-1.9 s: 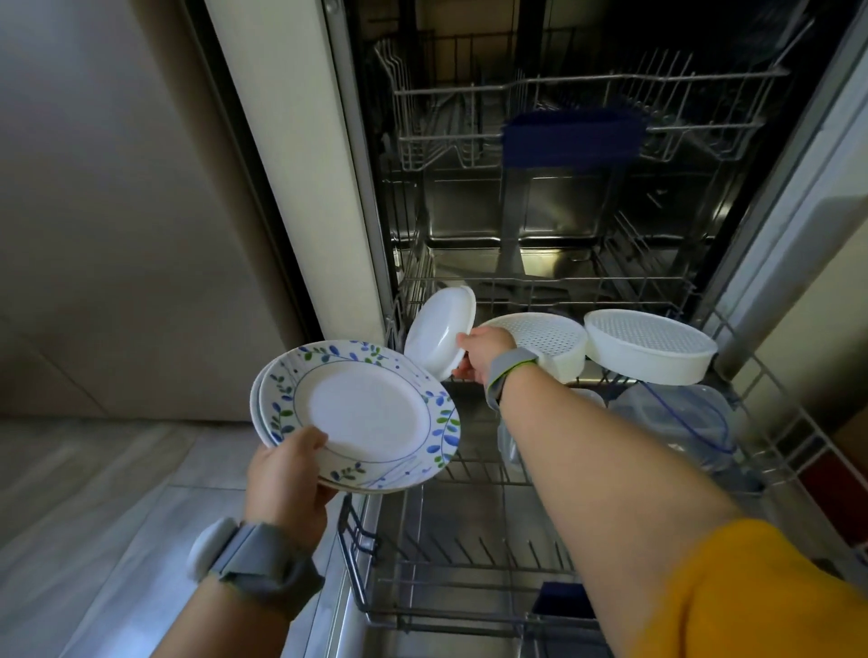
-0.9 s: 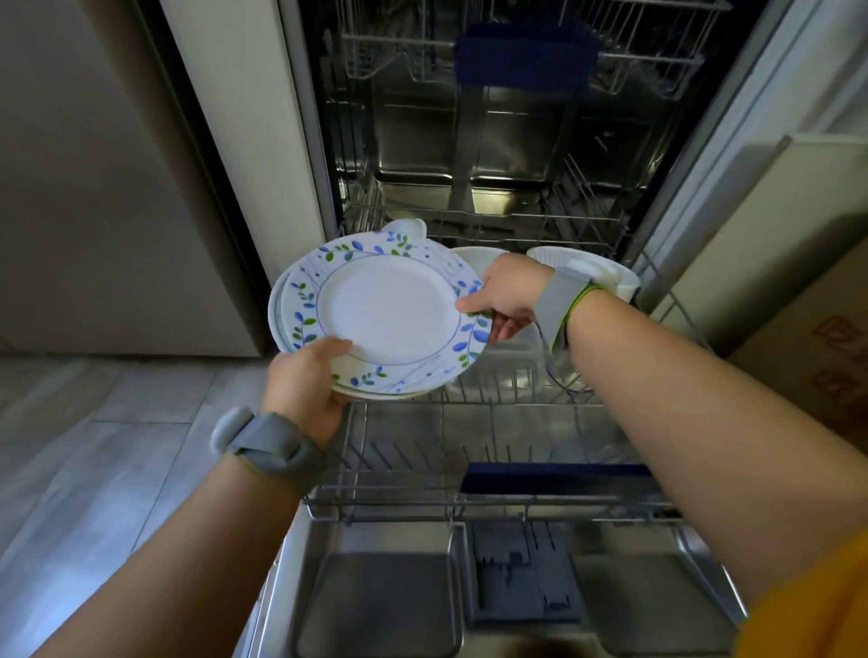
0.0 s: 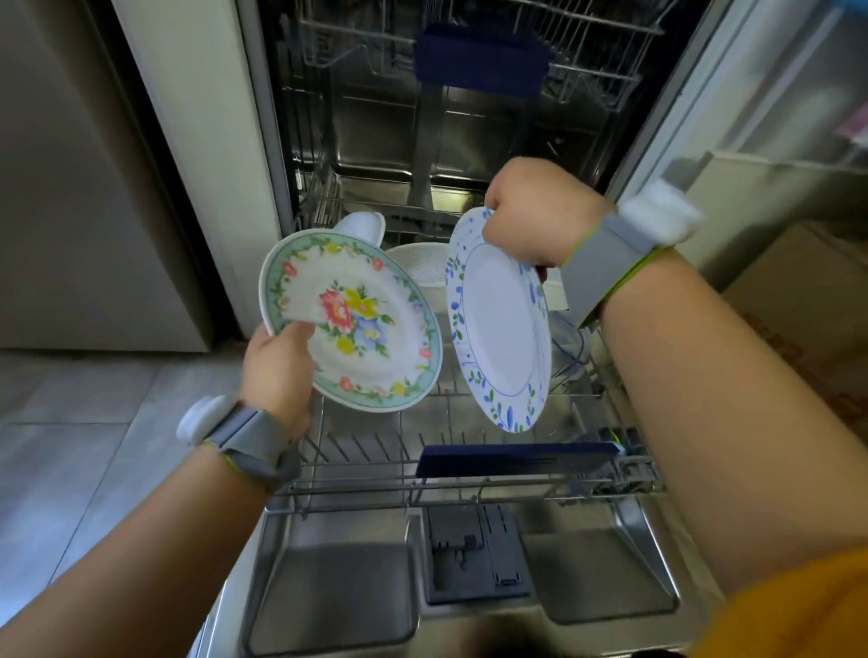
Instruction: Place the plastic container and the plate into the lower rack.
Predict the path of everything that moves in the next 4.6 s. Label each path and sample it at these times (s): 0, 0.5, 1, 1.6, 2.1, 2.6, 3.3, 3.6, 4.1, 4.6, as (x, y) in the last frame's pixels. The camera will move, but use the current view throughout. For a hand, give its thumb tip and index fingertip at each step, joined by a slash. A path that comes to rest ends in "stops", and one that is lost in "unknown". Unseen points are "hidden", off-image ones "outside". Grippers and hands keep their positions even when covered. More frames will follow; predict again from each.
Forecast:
white plate with blue leaf rim: (498, 320) (501, 358) (497, 354) (487, 369) (395, 306) (352, 299) (319, 293) (319, 295) (324, 302) (336, 321)
green-rimmed floral plate: (351, 320) (352, 324) (351, 320) (339, 317) (309, 305) (301, 303) (226, 285) (226, 287) (229, 285) (260, 287)
clear plastic container: (456, 343) (456, 343) (456, 343) (456, 343) (456, 343) (456, 343) (427, 349) (423, 348) (449, 323) (461, 230)
left hand: (308, 329)/(318, 317) (311, 328)/(313, 314) (308, 327)/(311, 312) (296, 322)/(298, 311) (290, 290)/(285, 297) (346, 304)/(307, 302) (269, 325)/(256, 309) (267, 330)/(251, 311) (264, 336)/(252, 317) (299, 328)/(273, 313)
right hand: (509, 215)/(517, 220) (483, 252)/(483, 268) (485, 247)/(485, 261) (490, 275)/(488, 287) (391, 196)/(394, 212) (303, 190)/(308, 195) (401, 334)/(428, 316) (390, 337)/(411, 337) (423, 313)/(459, 302) (431, 243)/(488, 223)

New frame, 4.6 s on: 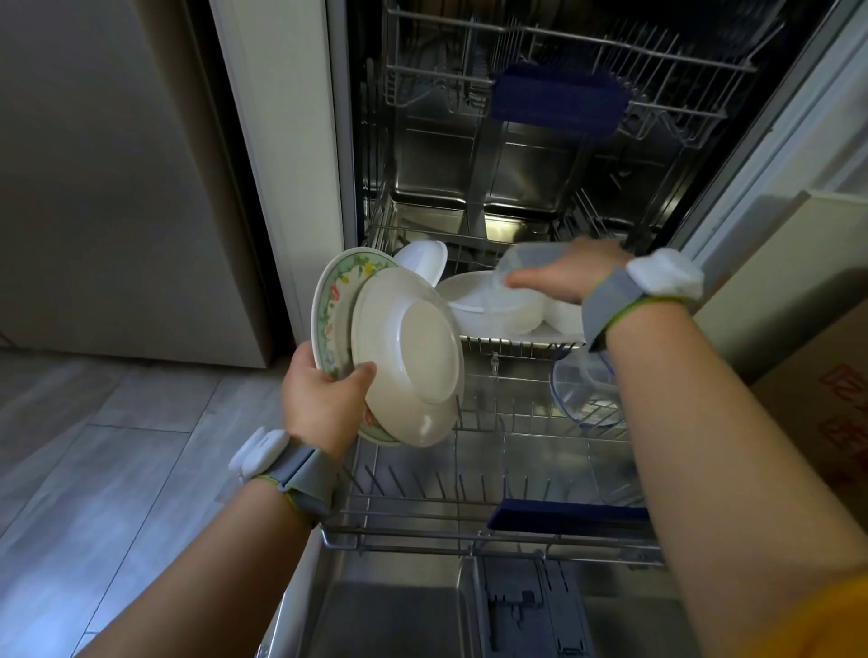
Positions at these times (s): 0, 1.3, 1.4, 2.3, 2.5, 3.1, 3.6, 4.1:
white plate with blue leaf rim: (408, 355) (396, 433) (384, 434) (396, 455) (404, 456) (394, 420) (304, 370) (293, 426)
green-rimmed floral plate: (338, 319) (346, 281) (334, 267) (345, 331) (347, 329) (308, 313) (249, 270) (240, 278)
clear plastic container: (537, 269) (488, 294) stops
left hand: (371, 360)/(349, 345) (354, 326)/(342, 309) (341, 316)/(334, 301) (331, 336)/(331, 328) (317, 333)/(332, 322) (276, 296)/(290, 294) (216, 267)/(230, 274) (199, 278)/(214, 284)
right hand: (503, 279)/(559, 260) (349, 383)/(380, 249) (342, 375)/(371, 239) (349, 393)/(375, 306) (346, 404)/(370, 320) (322, 288)/(359, 311) (287, 223)/(320, 256) (257, 293)/(292, 321)

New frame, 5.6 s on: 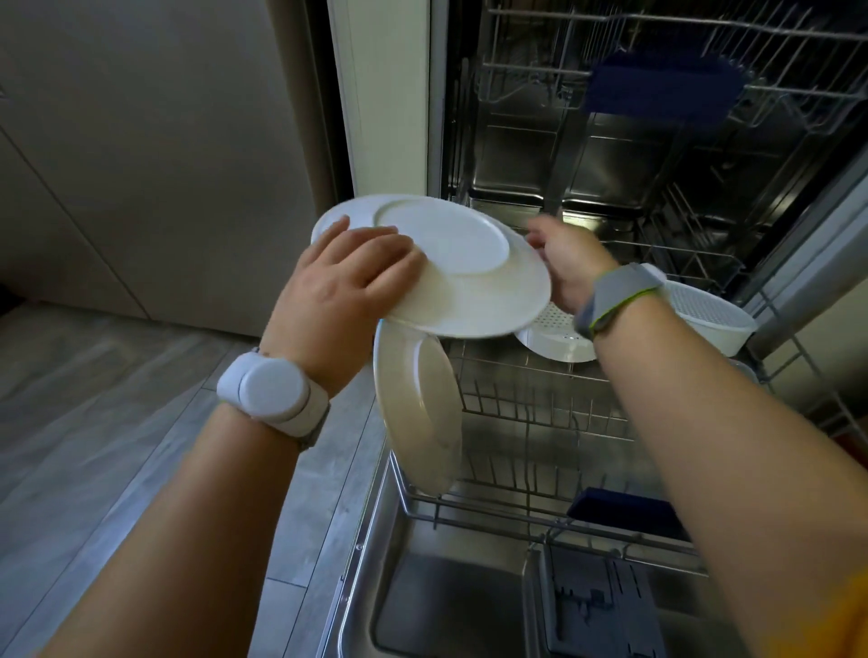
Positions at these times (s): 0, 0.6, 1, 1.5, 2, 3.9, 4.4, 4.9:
white plate with blue leaf rim: (419, 400) (419, 400) (419, 400) (419, 400) (419, 400) (399, 344) (408, 365) (417, 388)
green-rimmed floral plate: (434, 265) (442, 322) (450, 356) (467, 390) (464, 344) hidden hidden (524, 309)
left hand: (386, 291)/(410, 255) (420, 328)/(440, 267) (438, 339)/(443, 305) (439, 348)/(464, 342) (440, 303)/(447, 301) (379, 270)/(370, 219) (398, 296)/(391, 247) (403, 330)/(391, 286)
right hand: (523, 227)/(515, 246) (443, 224)/(441, 264) (446, 256)/(436, 288) (462, 298)/(461, 321) (448, 247)/(443, 278) unknown

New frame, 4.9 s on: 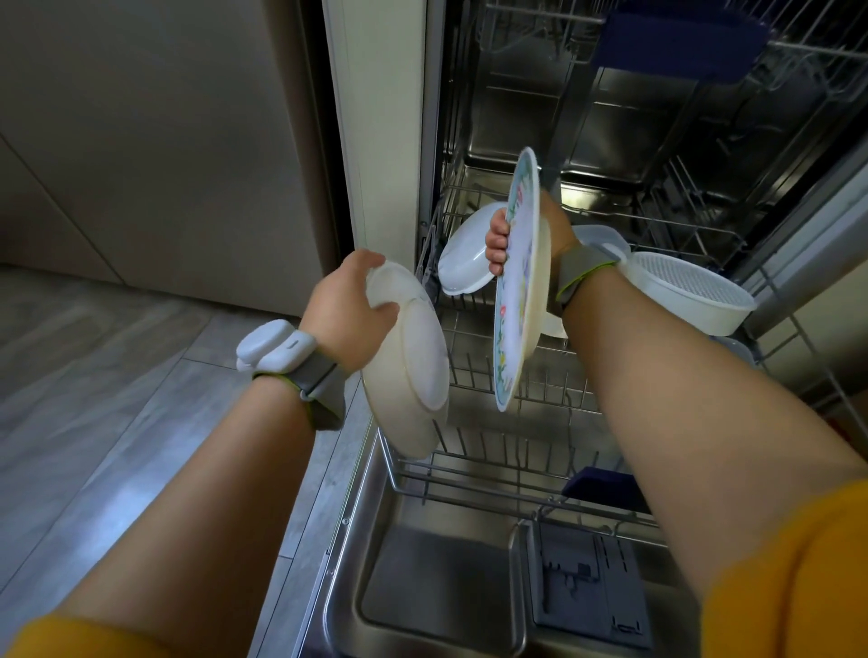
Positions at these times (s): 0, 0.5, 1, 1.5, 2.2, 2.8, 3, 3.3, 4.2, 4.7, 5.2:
white plate with blue leaf rim: (407, 361) (398, 367) (370, 404) (369, 394) (363, 396) (372, 385) (382, 275) (389, 272) (388, 338) (410, 357) (416, 337)
green-rimmed floral plate: (521, 279) (484, 287) (419, 330) (420, 368) (418, 380) (420, 381) (423, 379) (427, 381) (411, 370) stops
left hand: (392, 298)/(380, 251) (391, 299)/(375, 265) (379, 207)/(397, 199) (392, 285)/(404, 247) (393, 289)/(400, 250) (447, 327)/(445, 268) (424, 420)/(449, 318) (419, 410)/(453, 302) (402, 281)/(375, 238) (420, 438)/(410, 269) (425, 441)/(391, 286)
right hand: (516, 195)/(504, 221) (468, 204)/(474, 230) (428, 246)/(442, 256) (436, 277)/(434, 289) (429, 277)/(430, 287) (421, 319)/(432, 292) (426, 286)/(435, 306) (428, 290)/(423, 291) (439, 279)/(441, 309) (437, 269)/(442, 304) (430, 297)/(440, 330)

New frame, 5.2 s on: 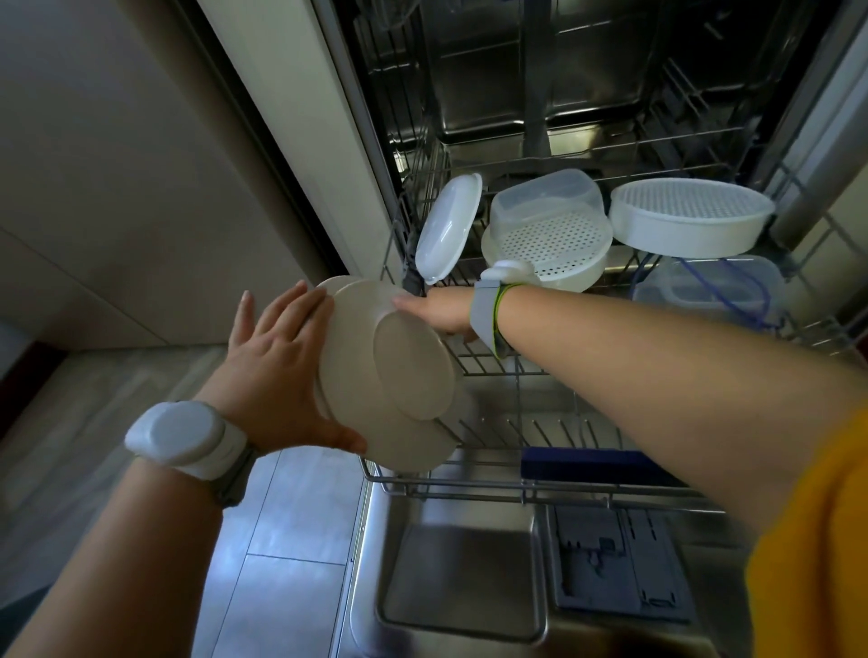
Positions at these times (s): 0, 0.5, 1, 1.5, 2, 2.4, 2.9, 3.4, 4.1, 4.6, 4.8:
white plate with blue leaf rim: (327, 353) (323, 366) (327, 301) (328, 300) (319, 360) (325, 357) (261, 264) (265, 265) (228, 258) stops
green-rimmed floral plate: (391, 374) (396, 371) (404, 381) (400, 397) (367, 400) (348, 403) (343, 407) (266, 435) (127, 451) (113, 464) (167, 450)
left hand: (375, 449)/(332, 300) (390, 440)/(349, 301) (390, 457)/(368, 308) (385, 466)/(371, 313) (310, 316)/(324, 347) (309, 280)/(311, 317) (170, 182)/(182, 229) (185, 186)/(205, 227) (167, 204)/(180, 237) (168, 199)/(178, 232) (166, 199)/(173, 234)
right hand: (386, 298)/(415, 326) (372, 337)/(393, 284) (371, 343)/(401, 275) (354, 380)/(366, 279) (360, 382)/(368, 286) (366, 367)/(378, 278) (362, 361)/(377, 282) (317, 306)/(360, 304) (296, 355)/(341, 289) (290, 358)/(338, 297) (330, 339)/(355, 286)

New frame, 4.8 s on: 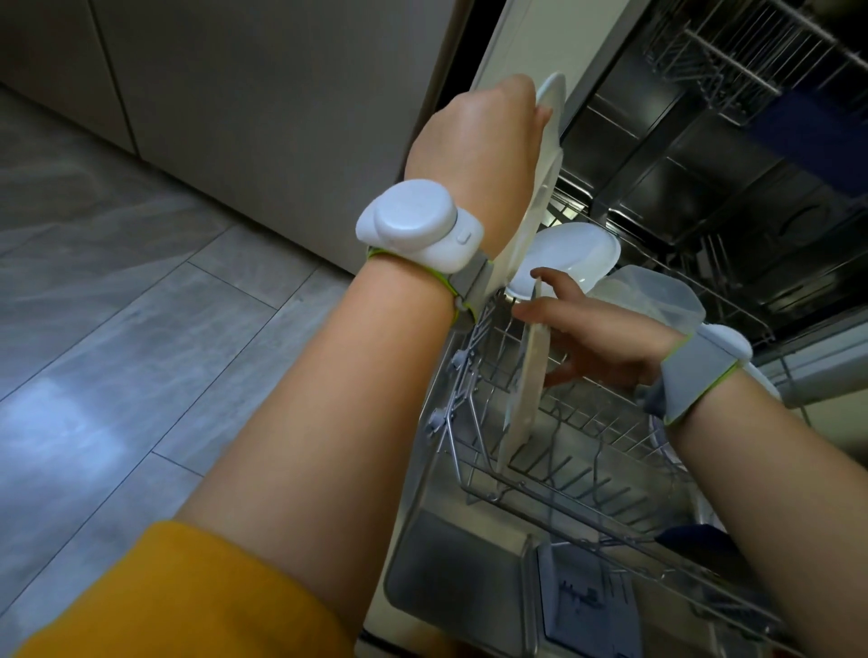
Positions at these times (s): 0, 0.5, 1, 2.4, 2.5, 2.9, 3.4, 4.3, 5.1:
white plate with blue leaf rim: (540, 183) (541, 177) (566, 146) (638, 308) (636, 320) (639, 357) (636, 378) (584, 351) (580, 361)
green-rimmed floral plate: (529, 377) (509, 386) (552, 388) (609, 433) (609, 433) (609, 433) (544, 387) (539, 381) (529, 382)
left hand: (539, 92)/(504, 126) (541, 82)/(508, 118) (580, 55)/(532, 90) (659, 171)/(635, 203) (656, 184)/(632, 218) (622, 212)/(544, 247) (540, 324)/(514, 306) (526, 340)/(520, 320) (527, 334)/(514, 309)
right hand: (511, 311)/(526, 270) (481, 314)/(498, 272) (511, 286)/(523, 284) (671, 201)/(663, 185) (663, 187)/(630, 191) (645, 220)/(664, 245) (638, 246)/(653, 269) (577, 235)/(592, 247) (575, 245)/(590, 265)

